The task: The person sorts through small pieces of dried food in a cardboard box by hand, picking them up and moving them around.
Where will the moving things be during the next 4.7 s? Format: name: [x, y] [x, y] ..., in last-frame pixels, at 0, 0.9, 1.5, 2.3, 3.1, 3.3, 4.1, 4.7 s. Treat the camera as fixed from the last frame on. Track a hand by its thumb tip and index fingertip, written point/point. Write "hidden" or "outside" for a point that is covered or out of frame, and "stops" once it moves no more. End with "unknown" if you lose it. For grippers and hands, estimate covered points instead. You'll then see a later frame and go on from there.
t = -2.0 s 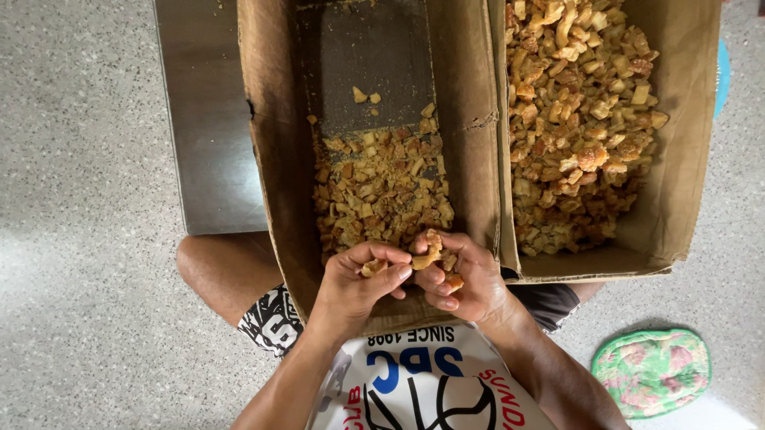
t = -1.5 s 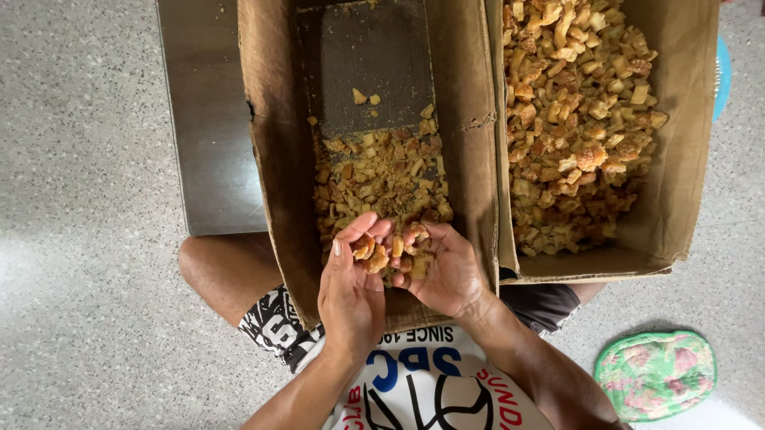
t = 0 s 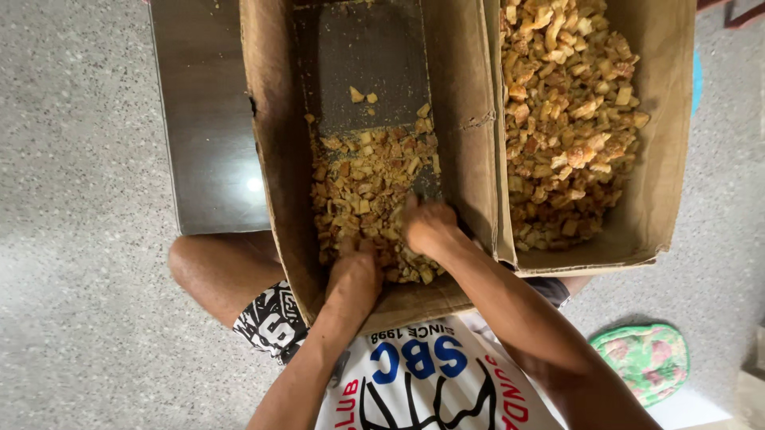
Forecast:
handful of golden dried food pieces: hidden [409, 244] [425, 251] [416, 255] [418, 252] [417, 248] [451, 248] hidden
left hand: [363, 263]/[357, 256] [373, 242]/[389, 226] [356, 230]/[381, 224] [367, 237]/[388, 230] [339, 225]/[382, 222] [331, 221]/[366, 224] [387, 252]/[394, 238] [396, 264]/[373, 236]
right hand: [407, 217]/[419, 214] [413, 224]/[399, 216] [455, 210]/[406, 210] [463, 225]/[406, 211] [478, 211]/[420, 212] [479, 210]/[423, 209] [467, 217]/[444, 220] [476, 223]/[491, 181]

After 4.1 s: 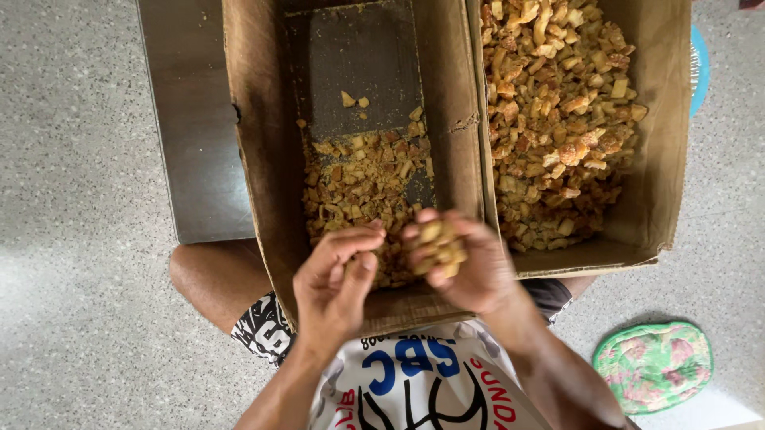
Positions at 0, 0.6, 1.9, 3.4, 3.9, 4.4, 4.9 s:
handful of golden dried food pieces: hidden hidden [386, 249] [409, 256] [427, 269] [424, 267] [398, 254]
left hand: [373, 252]/[380, 239] [392, 263]/[368, 235] [317, 220]/[371, 214] [340, 233]/[367, 224] [380, 253]/[374, 257] [380, 252]/[378, 240] [310, 227]/[355, 209]
right hand: [453, 215]/[429, 219] [465, 220]/[479, 176] [455, 197]/[408, 213] [467, 212]/[413, 210] [463, 217]/[406, 222] [458, 219]/[403, 219] [464, 213]/[415, 210]

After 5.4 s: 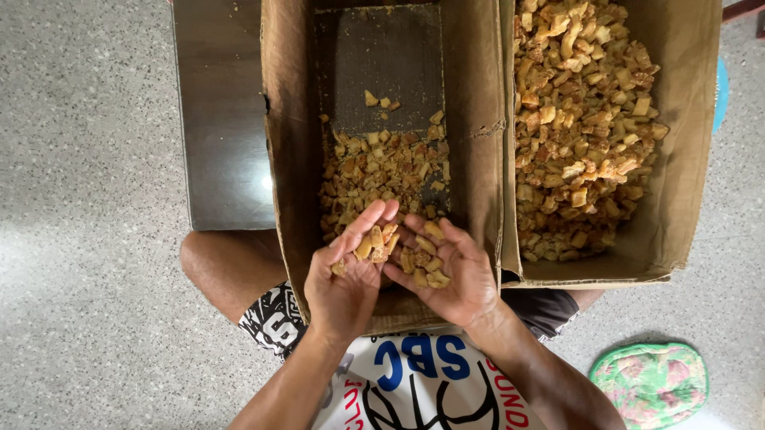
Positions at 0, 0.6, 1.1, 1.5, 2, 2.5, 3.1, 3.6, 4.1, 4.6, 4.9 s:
handful of golden dried food pieces: [404, 252] [412, 251] [421, 251] [416, 255] [583, 174] hidden hidden hidden hidden hidden hidden
small yellow dried food piece: hidden hidden hidden [411, 269] [345, 115] [379, 56] stops
left hand: [341, 239]/[382, 203] [330, 229]/[367, 204] [400, 257]/[387, 243] [415, 279]/[415, 261] [344, 123]/[311, 86] [377, 281]/[363, 272] [374, 271]/[367, 255] [380, 230]/[394, 232] [383, 240]/[408, 241] [373, 234]/[412, 237] [376, 239]/[413, 236]
right hand: [448, 221]/[411, 223] [438, 213]/[405, 219] [447, 215]/[414, 218] [430, 226]/[402, 231] [617, 157]/[588, 153] [409, 233]/[394, 218] [417, 207]/[409, 213] [445, 214]/[407, 224] [448, 234]/[410, 225] [461, 223]/[427, 227] [469, 225]/[434, 221]

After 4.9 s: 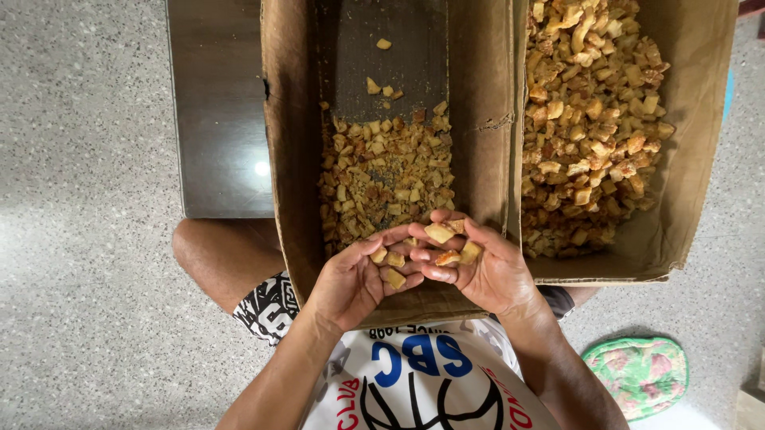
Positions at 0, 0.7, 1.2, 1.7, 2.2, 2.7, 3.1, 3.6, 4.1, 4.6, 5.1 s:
handful of golden dried food pieces: [424, 250] [406, 252] hidden hidden hidden hidden hidden hidden hidden hidden hidden
handful of golden dried food pieces: hidden hidden hidden hidden hidden [380, 186] [419, 242] [414, 243] [422, 239] [407, 244] [413, 247]
left hand: [377, 234]/[414, 232] [367, 234]/[377, 219] [417, 269]/[439, 258] [379, 236]/[374, 218] [375, 235]/[375, 223] [360, 220]/[369, 211] [378, 228]/[406, 222] [382, 246]/[390, 220] [382, 254]/[387, 209] [385, 259]/[392, 206] [402, 259]/[408, 246]
right hand: [472, 221]/[435, 217] [448, 231]/[417, 226] [444, 230]/[417, 235] [555, 164]/[562, 153] [373, 158]/[321, 140] [384, 200]/[377, 187] [438, 230]/[399, 218] [440, 220]/[405, 225] [457, 208]/[422, 207] [414, 251]/[405, 241] [425, 250]/[415, 251]

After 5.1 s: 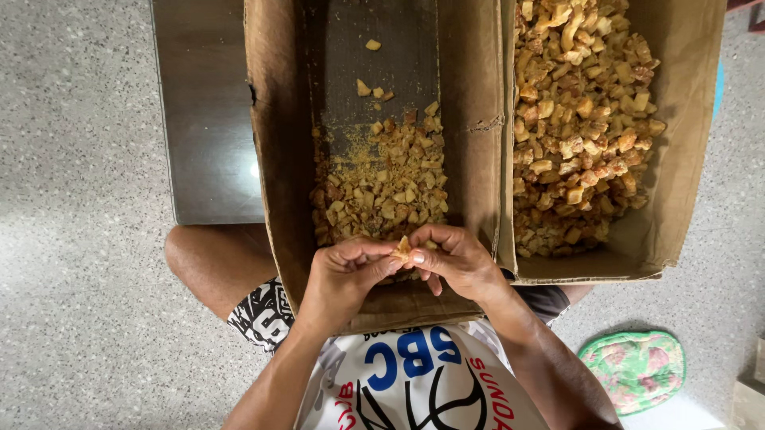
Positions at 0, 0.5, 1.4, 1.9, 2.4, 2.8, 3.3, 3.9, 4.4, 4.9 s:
handful of golden dried food pieces: [404, 250] [402, 250] [402, 252] [413, 252] [393, 238] [402, 252] [412, 240] [418, 275] hidden hidden
left hand: [393, 262]/[399, 249] [361, 231]/[387, 229] [382, 257]/[384, 244] [403, 254]/[405, 241] [383, 247]/[384, 235] [398, 258]/[396, 241] [390, 238]/[397, 227] [437, 278]/[448, 268] [369, 272]/[358, 250] [383, 253]/[360, 218]
right hand: [416, 253]/[406, 254] [401, 267]/[394, 251] [447, 207]/[391, 227] [441, 214]/[391, 229] [410, 245]/[395, 225] [404, 265]/[408, 228] [435, 220]/[407, 217] [439, 223]/[410, 223] [543, 158]/[552, 138] [416, 261]/[419, 217]

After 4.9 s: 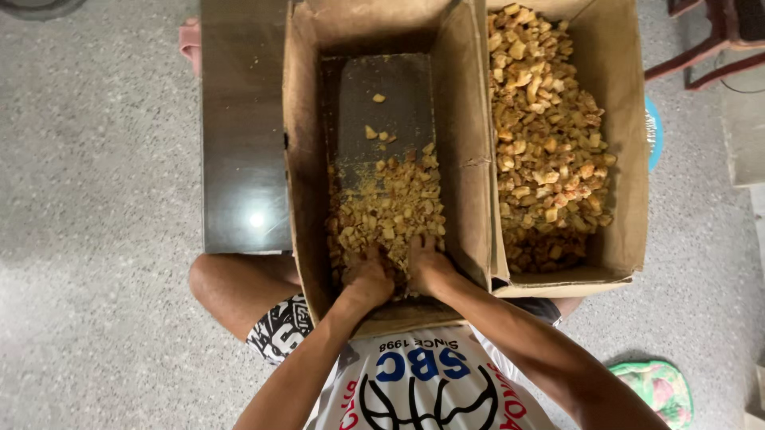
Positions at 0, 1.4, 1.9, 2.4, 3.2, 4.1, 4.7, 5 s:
handful of golden dried food pieces: hidden [402, 249] [397, 254] [402, 252] [395, 257] [403, 267] [407, 261] [413, 264]
left hand: [389, 278]/[367, 247] [351, 237]/[386, 227] [340, 228]/[378, 221] [344, 228]/[388, 218] [361, 232]/[397, 229] [396, 271]/[401, 255] [348, 230]/[369, 235] [384, 256]/[389, 249]
right hand: [419, 282]/[419, 244] [458, 217]/[421, 222] [435, 253]/[420, 234] [447, 251]/[427, 236] [408, 266]/[400, 262] [414, 267]/[409, 265] [451, 221]/[402, 231] [454, 220]/[404, 229]

